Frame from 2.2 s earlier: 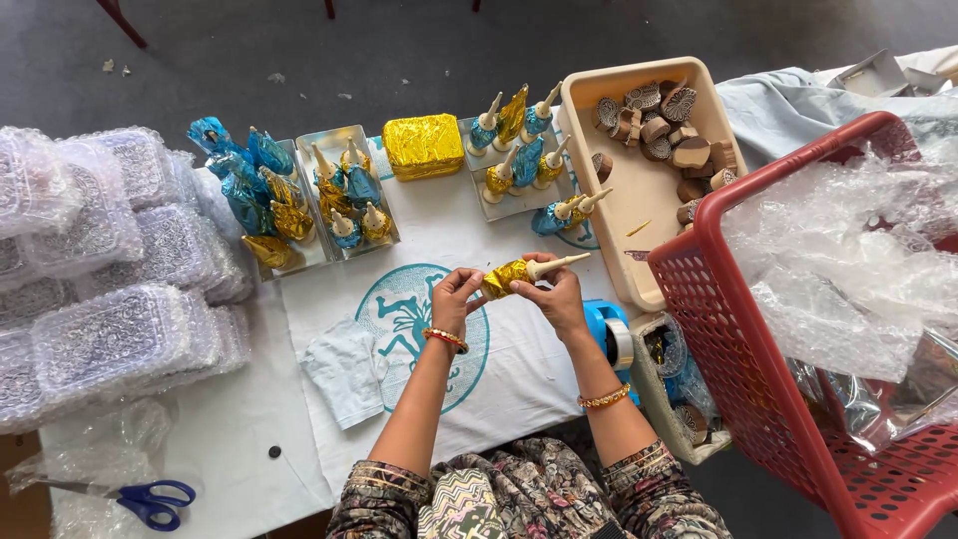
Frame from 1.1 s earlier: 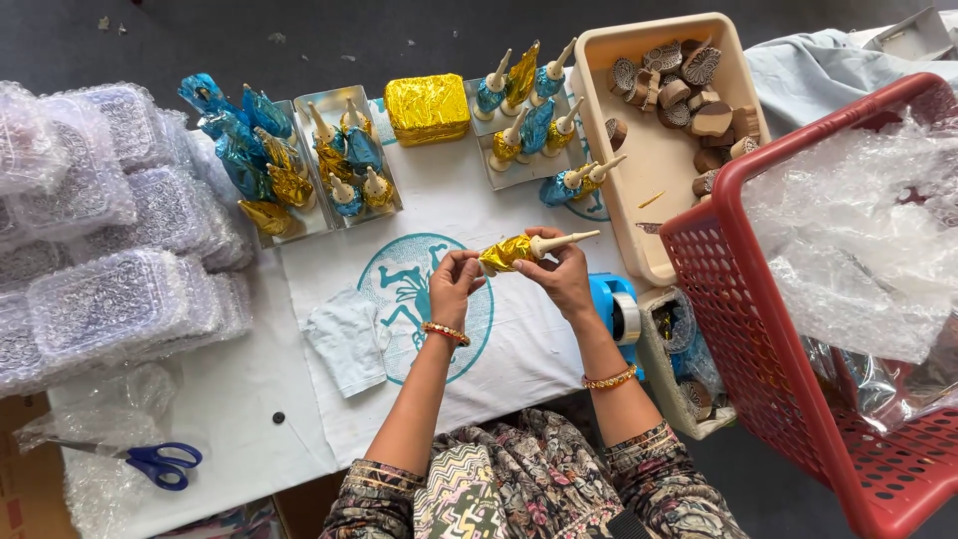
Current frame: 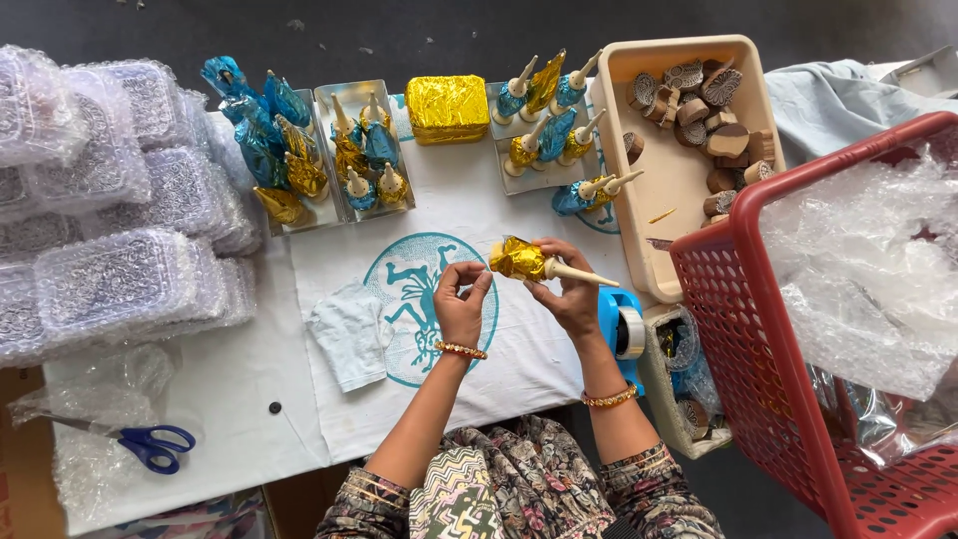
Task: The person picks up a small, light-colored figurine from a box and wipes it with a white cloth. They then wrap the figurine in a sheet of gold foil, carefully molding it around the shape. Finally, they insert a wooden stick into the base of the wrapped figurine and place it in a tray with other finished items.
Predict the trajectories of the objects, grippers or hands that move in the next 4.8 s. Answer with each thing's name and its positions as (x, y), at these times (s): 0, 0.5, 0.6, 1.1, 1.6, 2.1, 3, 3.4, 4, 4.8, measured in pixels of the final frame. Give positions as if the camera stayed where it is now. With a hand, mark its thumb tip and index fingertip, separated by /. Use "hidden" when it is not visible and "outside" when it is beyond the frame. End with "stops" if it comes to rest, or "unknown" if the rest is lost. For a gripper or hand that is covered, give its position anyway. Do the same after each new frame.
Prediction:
gold foil-wrapped figurine with cream pointed tip: (527, 262) (530, 269) (530, 268) (523, 270) (516, 268) (517, 261) (515, 267) (513, 266) (511, 260) (505, 262)
left hand: (491, 272)/(484, 269) (499, 275)/(499, 277) (501, 275)/(502, 272) (480, 264)/(486, 268) (479, 269)/(496, 254) (501, 295)/(495, 254) (488, 288)/(492, 285) (481, 299)/(479, 295) (489, 287)/(471, 267) (488, 281)/(480, 268)
right hand: (523, 286)/(540, 250) (528, 297)/(543, 264) (528, 296)/(543, 263) (523, 296)/(534, 261) (520, 284)/(528, 243) (521, 270)/(530, 235) (513, 278)/(520, 243) (516, 270)/(524, 237) (517, 262)/(525, 232) (503, 268)/(515, 236)

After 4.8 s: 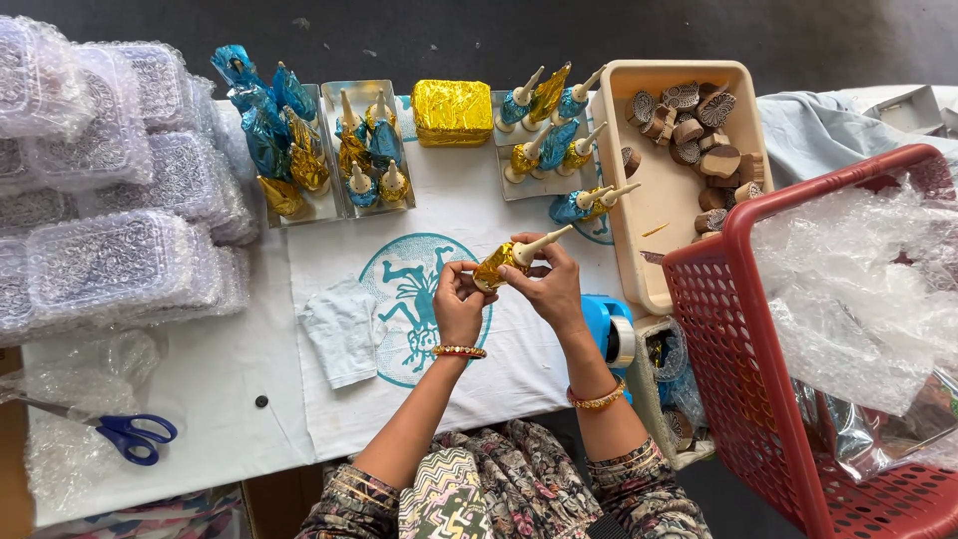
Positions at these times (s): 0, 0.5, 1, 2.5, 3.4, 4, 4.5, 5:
left hand: (483, 282)/(476, 268) (479, 281)/(468, 265) (490, 289)/(487, 283) (471, 273)/(470, 271) (475, 283)/(452, 257) (475, 274)/(461, 258) (470, 265)/(462, 254) (478, 270)/(471, 264)
right hand: (500, 268)/(513, 238) (510, 264)/(521, 235) (505, 267)/(517, 237) (498, 281)/(505, 249) (501, 274)/(511, 244) (494, 286)/(506, 237) (494, 287)/(504, 243) (499, 272)/(517, 229)

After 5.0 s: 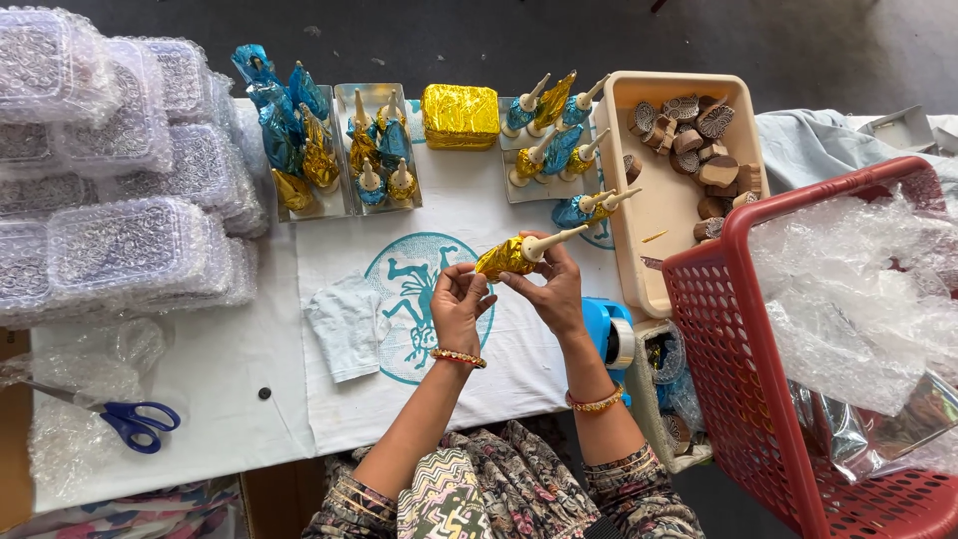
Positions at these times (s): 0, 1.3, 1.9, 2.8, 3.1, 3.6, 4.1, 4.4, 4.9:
left hand: (481, 275)/(474, 268) (482, 270)/(477, 270) (479, 266)/(485, 274) (484, 266)/(491, 258) (474, 262)/(479, 254) (466, 266)/(468, 266) stops
right hand: (502, 276)/(521, 234) (492, 276)/(517, 239) (504, 277)/(522, 237) (506, 283)/(511, 241) (499, 288)/(515, 231) (507, 274)/(511, 242) (516, 274)/(523, 243) (520, 277)/(530, 245) (523, 282)/(534, 252)

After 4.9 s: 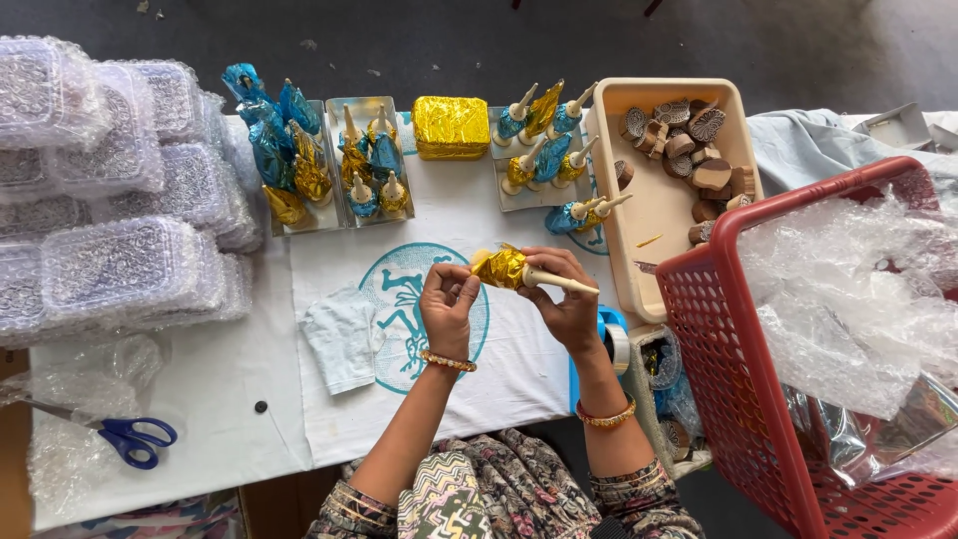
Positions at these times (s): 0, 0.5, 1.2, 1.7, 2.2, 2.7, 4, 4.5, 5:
gold foil-wrapped figurine with cream pointed tip: (507, 269) (504, 273) (495, 272) (489, 273) (487, 272) (524, 240) (514, 242) stops
left hand: (478, 278)/(466, 275) (478, 277)/(463, 260) (455, 286)/(451, 278) (474, 287)/(462, 276) (468, 292)/(456, 275) (467, 309)/(469, 299) (516, 237)/(523, 227) (510, 225)/(516, 214) (511, 221)/(516, 211)
right hand: (514, 289)/(524, 259) (511, 289)/(520, 257) (508, 279)/(518, 255) (498, 279)/(513, 258) (493, 277)/(509, 258) (521, 241)/(533, 224) (521, 257)/(518, 254) stops

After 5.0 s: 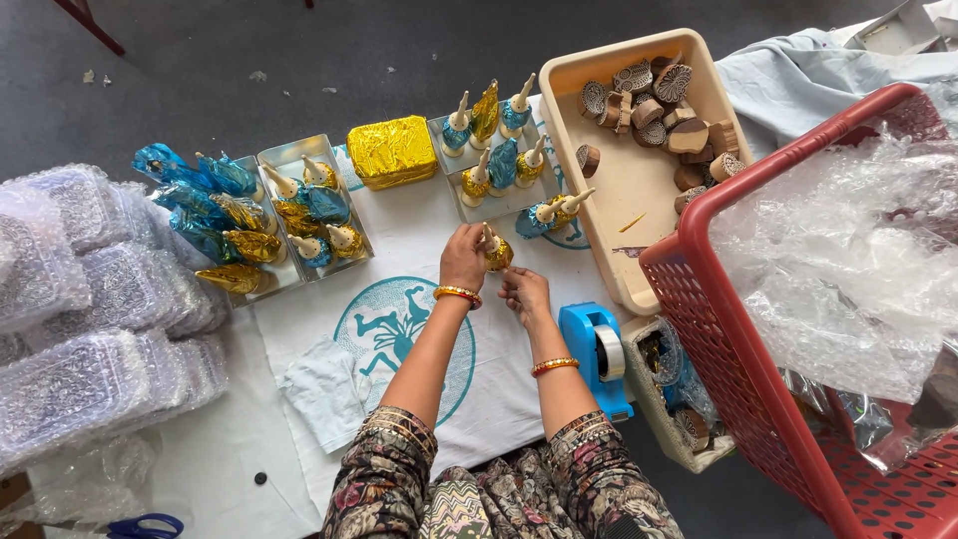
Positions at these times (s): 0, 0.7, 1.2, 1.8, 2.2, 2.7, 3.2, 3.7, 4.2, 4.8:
gold foil-wrapped figurine with cream pointed tip: (497, 252) (495, 247) (495, 247) (492, 255) (487, 260) stops
left hand: (486, 241)/(489, 230) (485, 238)/(488, 224) (485, 239)/(487, 225) (480, 247)/(479, 235) (477, 253)/(472, 244) (467, 252)/(462, 244) stops

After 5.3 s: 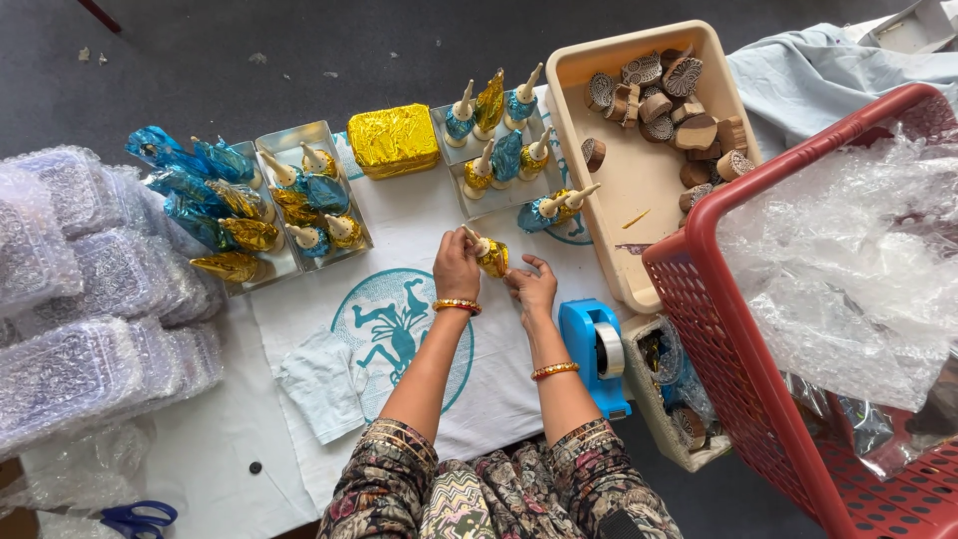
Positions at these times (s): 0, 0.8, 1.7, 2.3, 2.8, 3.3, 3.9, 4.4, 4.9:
gold foil-wrapped figurine with cream pointed tip: (491, 256) (491, 255) (491, 256) (493, 256) (492, 256) (497, 266) (499, 277) stops
left hand: (478, 242)/(474, 235) (476, 239)/(473, 231) (476, 241)/(472, 230) (476, 240)/(472, 230) (477, 240)/(471, 229) (486, 263)/(491, 248) (496, 277)/(505, 268) (496, 278)/(501, 267) (461, 288)/(464, 276)
right hand: (509, 272)/(523, 257) (509, 284)/(521, 267) (509, 272)/(524, 264) (513, 271)/(529, 260) (505, 278)/(528, 254) (509, 269)/(516, 258) (509, 262)/(507, 255) (493, 288)/(506, 254) (494, 288)/(496, 253)

